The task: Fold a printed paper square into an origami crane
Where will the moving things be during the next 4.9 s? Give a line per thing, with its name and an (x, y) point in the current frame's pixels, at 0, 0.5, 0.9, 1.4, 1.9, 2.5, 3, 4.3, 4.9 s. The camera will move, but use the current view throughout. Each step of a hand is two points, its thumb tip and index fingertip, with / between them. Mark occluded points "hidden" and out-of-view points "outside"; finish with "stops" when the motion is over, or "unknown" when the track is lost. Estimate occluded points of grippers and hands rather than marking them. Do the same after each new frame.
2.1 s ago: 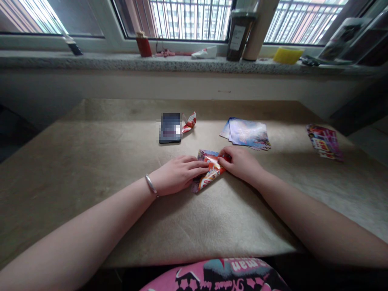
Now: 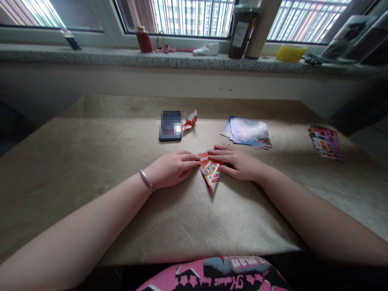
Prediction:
left hand: (192, 169)/(204, 164) (193, 166)/(201, 164) (191, 165)/(200, 163) (189, 165)/(199, 163) (202, 170)/(206, 159) (202, 170)/(204, 161) (204, 174)/(210, 161) (203, 179)/(214, 163) (202, 183)/(217, 169)

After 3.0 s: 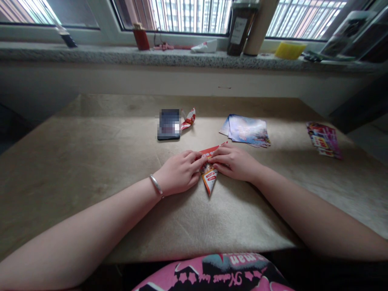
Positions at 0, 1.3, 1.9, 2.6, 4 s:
left hand: (201, 173)/(208, 159) (201, 177)/(211, 162) (200, 181)/(214, 167) stops
right hand: (214, 166)/(208, 165) (224, 167)/(220, 170) (225, 168)/(221, 170) (226, 167)/(221, 169) (228, 160)/(224, 161)

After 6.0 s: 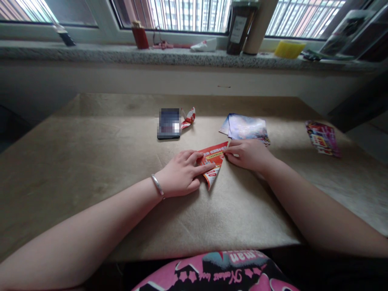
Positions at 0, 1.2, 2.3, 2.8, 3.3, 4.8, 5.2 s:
printed paper square: (210, 162) (210, 163) (209, 153) stops
left hand: (201, 180)/(215, 166) (199, 178)/(212, 164) (199, 169)/(205, 171) (197, 167)/(207, 164) (195, 169)/(204, 163) (182, 164)/(191, 165) (179, 163)/(186, 166)
right hand: (227, 154)/(224, 155) (222, 177)/(219, 179) (220, 163)/(215, 165) (216, 163)/(210, 164) stops

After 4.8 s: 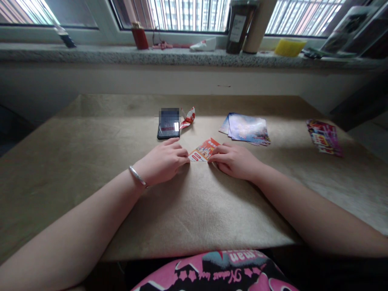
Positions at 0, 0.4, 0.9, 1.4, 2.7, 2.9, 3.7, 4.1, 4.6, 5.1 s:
left hand: (182, 164)/(191, 164) (178, 163)/(186, 165) (173, 162)/(180, 166) (177, 162)/(188, 162) (178, 160)/(182, 166) (178, 160)/(182, 166) (188, 160)/(190, 156) (190, 161)/(192, 152) (192, 163)/(193, 150) (188, 156)/(192, 146)
right hand: (217, 162)/(209, 163) (217, 162)/(209, 163) (218, 162)/(210, 164) (216, 163)/(208, 164) (246, 158)/(236, 166) (251, 158)/(241, 166) (240, 153)/(235, 154) (223, 162)/(221, 150) (219, 161)/(217, 149) (219, 151)/(217, 151)

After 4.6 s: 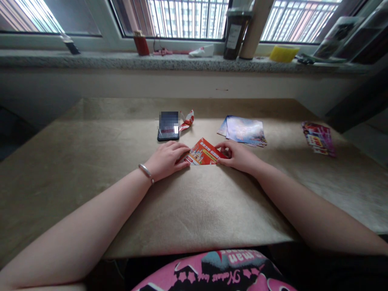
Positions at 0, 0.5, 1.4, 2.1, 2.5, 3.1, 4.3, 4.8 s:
printed paper square: (203, 154) (206, 153) (203, 151) (202, 150) (204, 153) (204, 155) (207, 157) (207, 163)
left hand: (190, 163)/(191, 151) (186, 157)/(190, 148) (192, 153)/(196, 150) (191, 159)/(194, 159) (188, 168)/(193, 169) (192, 178)/(195, 171) (193, 174)/(200, 178) (181, 164)/(188, 168)
right hand: (216, 162)/(214, 150) (216, 152)/(214, 152) (214, 154)/(216, 158) (214, 152)/(215, 156) (217, 152)/(219, 155) (217, 154)/(217, 153) (223, 150)/(215, 135) (226, 152)/(221, 153)

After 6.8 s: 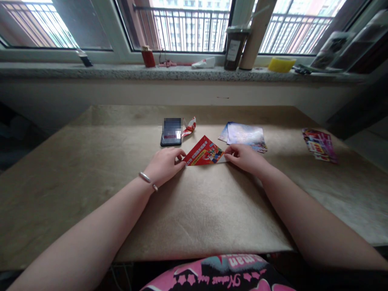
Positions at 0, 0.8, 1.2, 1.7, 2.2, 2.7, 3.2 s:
printed paper square: (206, 154) (201, 162) (200, 158) (199, 155) (199, 156) (200, 152) (200, 153)
left hand: (185, 162)/(184, 160) (192, 177)/(198, 172) (196, 183)/(197, 176) (195, 166)/(193, 173) (190, 166)/(189, 168) (194, 165)/(192, 166) (194, 170)/(197, 167)
right hand: (226, 156)/(226, 158) (218, 174)/(215, 172) (217, 173)/(215, 173) (215, 173)/(214, 174) (214, 169)/(209, 166) (211, 168)/(203, 167) (211, 165)/(205, 164)

